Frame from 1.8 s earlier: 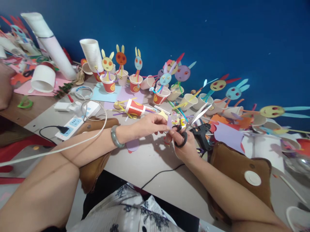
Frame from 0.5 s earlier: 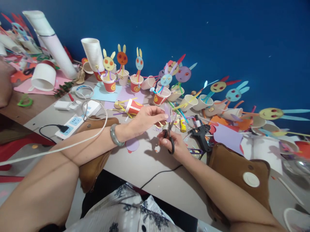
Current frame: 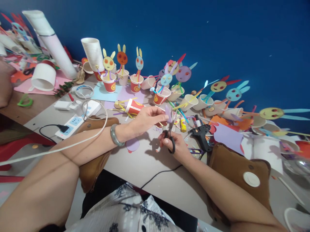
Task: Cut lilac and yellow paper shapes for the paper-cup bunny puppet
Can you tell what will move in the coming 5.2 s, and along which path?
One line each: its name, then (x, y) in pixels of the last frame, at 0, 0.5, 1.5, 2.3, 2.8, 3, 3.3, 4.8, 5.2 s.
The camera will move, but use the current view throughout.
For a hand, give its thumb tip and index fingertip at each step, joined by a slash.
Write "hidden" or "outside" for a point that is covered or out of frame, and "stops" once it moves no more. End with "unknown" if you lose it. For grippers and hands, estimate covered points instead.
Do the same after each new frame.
black-handled scissors: (170, 134) (170, 134) (182, 128) (192, 131) (192, 131) (192, 132) (191, 131) (171, 134) (171, 134)
small lilac paper ear cutout: (169, 113) (169, 115) (173, 122) (175, 129) (171, 124) (172, 124) (173, 122) (170, 114) (170, 114)
left hand: (169, 116)/(165, 119) (169, 116)/(166, 119) (177, 125)/(171, 128) (174, 133)/(176, 132) (176, 132)/(168, 131) (176, 131)/(168, 131) (175, 129)/(168, 130) (172, 119)/(166, 121) (172, 119)/(165, 121)
right hand: (161, 138)/(160, 140) (162, 139)/(160, 141) (177, 125)/(166, 133) (174, 133)/(176, 146) (173, 130)/(172, 138) (173, 130)/(172, 137) (172, 131)/(171, 138) (162, 139)/(160, 142) (162, 139)/(161, 143)

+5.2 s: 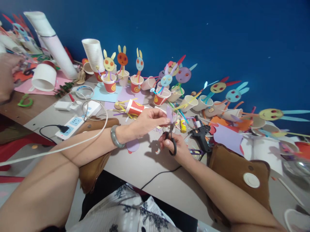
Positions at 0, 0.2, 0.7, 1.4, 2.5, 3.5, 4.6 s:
black-handled scissors: (171, 135) (172, 135) (177, 131) (189, 130) (187, 131) (188, 131) (182, 130)
small lilac paper ear cutout: (170, 115) (170, 115) (170, 115) (172, 123) (173, 126) (174, 124) (171, 128)
left hand: (172, 120)/(165, 122) (172, 120)/(166, 121) (172, 121)/(166, 123) (175, 130)/(170, 133) (174, 128)/(169, 132) (170, 125)/(164, 120) (175, 131)/(168, 132)
right hand: (162, 140)/(161, 144) (164, 140)/(161, 145) (168, 134)/(166, 143) (170, 132)/(170, 135) (168, 132)/(169, 139) (171, 129)/(172, 139) (166, 134)/(167, 137)

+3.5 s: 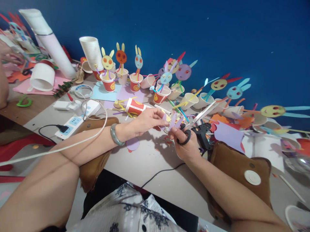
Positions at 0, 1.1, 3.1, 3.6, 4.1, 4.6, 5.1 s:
black-handled scissors: (189, 129) (182, 129) (210, 191) (207, 190) (203, 186) (186, 171) (186, 171)
left hand: (170, 123)/(164, 118) (175, 130)/(168, 130) (130, 127)/(133, 128) (128, 132)/(131, 131) unknown
right hand: (172, 127)/(173, 137) (166, 132)/(167, 136) (218, 187)/(219, 187) (209, 182)/(214, 184) (210, 180)/(214, 185) (198, 169)/(204, 179) (200, 169)/(196, 169)

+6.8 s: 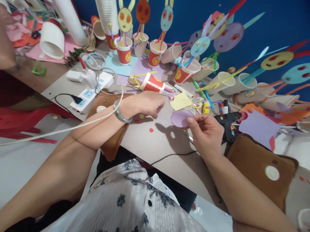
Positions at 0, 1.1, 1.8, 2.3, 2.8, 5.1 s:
lilac paper oval: (182, 119) (162, 136) (161, 137) (157, 139) (157, 140) (155, 134)
left hand: (154, 116)/(154, 115) (154, 109)/(156, 110) (146, 108)/(149, 106) (142, 101)/(145, 101) (143, 102)/(144, 105) (143, 110)/(147, 110)
right hand: (186, 119)/(188, 122) (168, 133)/(160, 124) (166, 137)/(158, 133) (159, 148)/(161, 153) (160, 151)/(159, 152) (158, 119)/(158, 122)

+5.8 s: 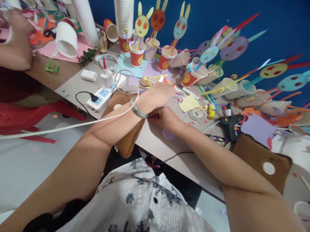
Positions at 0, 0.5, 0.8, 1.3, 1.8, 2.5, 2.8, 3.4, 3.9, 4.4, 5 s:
lilac paper oval: (168, 134) (168, 134) (170, 134) (173, 120) (178, 116) stops
small red paper dot: hidden hidden hidden hidden hidden hidden (193, 115) (190, 120) (183, 131) (183, 124) (188, 115)
left hand: (165, 94)/(168, 96) (165, 100)/(169, 102) (168, 131)/(168, 123) (166, 117)/(171, 112) (163, 117)/(165, 111) (191, 122)/(190, 118) (188, 116)/(186, 118) (183, 118)/(182, 120) (169, 118)/(170, 119) (166, 115)/(165, 118) (168, 116)/(167, 116)
right hand: (151, 119)/(147, 119) (167, 122)/(165, 124) (182, 134)/(182, 136) (179, 129)/(180, 132) (184, 123)/(184, 127) (193, 115)/(193, 119) (191, 116)/(189, 117) (187, 120)/(187, 122) (181, 130)/(181, 134) (182, 123)/(182, 126) (186, 116)/(187, 120)

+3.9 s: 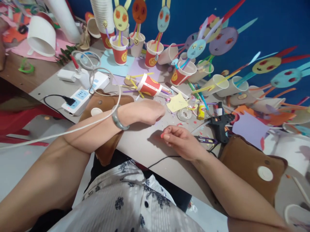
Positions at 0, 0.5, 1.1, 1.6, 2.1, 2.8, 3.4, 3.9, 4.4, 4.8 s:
small red paper dot: (162, 136) (164, 127) (171, 117) (165, 122) (160, 127) (160, 127) (160, 127) (160, 126) hidden hidden
left hand: (153, 120)/(155, 121) (150, 117)/(150, 119) (152, 118)/(152, 118) (152, 117)/(151, 118) (153, 120)/(155, 121) (149, 124)/(156, 129) (158, 145)/(159, 144) (161, 147)/(162, 142) stops
right hand: (161, 135)/(163, 138) (164, 126)/(165, 129) (170, 118)/(172, 121) (164, 126)/(163, 127) (167, 126)/(168, 131) (170, 135)/(165, 134) (175, 140)/(168, 133) (173, 139)/(168, 132) (188, 125)/(186, 123) (198, 112)/(204, 108)

